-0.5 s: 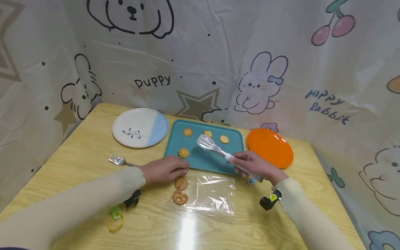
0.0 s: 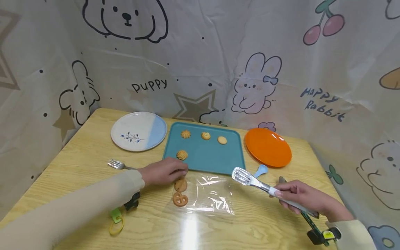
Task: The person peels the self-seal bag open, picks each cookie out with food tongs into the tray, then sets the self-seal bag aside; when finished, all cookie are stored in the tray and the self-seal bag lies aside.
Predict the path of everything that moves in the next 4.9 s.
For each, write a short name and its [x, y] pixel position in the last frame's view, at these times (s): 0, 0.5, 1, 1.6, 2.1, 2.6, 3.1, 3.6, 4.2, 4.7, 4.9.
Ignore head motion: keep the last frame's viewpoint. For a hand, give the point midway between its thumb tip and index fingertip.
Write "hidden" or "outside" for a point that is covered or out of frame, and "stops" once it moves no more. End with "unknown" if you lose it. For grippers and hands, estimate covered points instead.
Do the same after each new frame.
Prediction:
metal food tongs: [272, 191] [254, 201] [225, 199] [220, 199] [253, 203] [283, 193] [239, 170] [249, 166] [277, 206] [245, 198] [234, 198]
pretzel-shaped cookie: [181, 200] [181, 200] [181, 200] [176, 199] [207, 193] [240, 171] [203, 158] stops
right hand: [272, 193] [257, 204] [233, 203] [226, 202] [257, 207] [283, 196] [241, 174] [250, 171] [279, 208] [248, 202] [238, 201]

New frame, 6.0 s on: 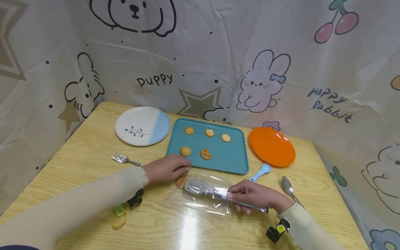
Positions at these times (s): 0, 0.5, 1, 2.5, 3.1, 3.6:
metal food tongs: [224, 195] [222, 193] [228, 197] [263, 174] [319, 176] hidden
round brown cookie: [182, 183] [182, 182] [188, 186] [225, 157] stops
left hand: [187, 170] [187, 170] [187, 170] [189, 170] [202, 193] unknown
right hand: [232, 200] [227, 199] [233, 201] [264, 178] [314, 178] unknown

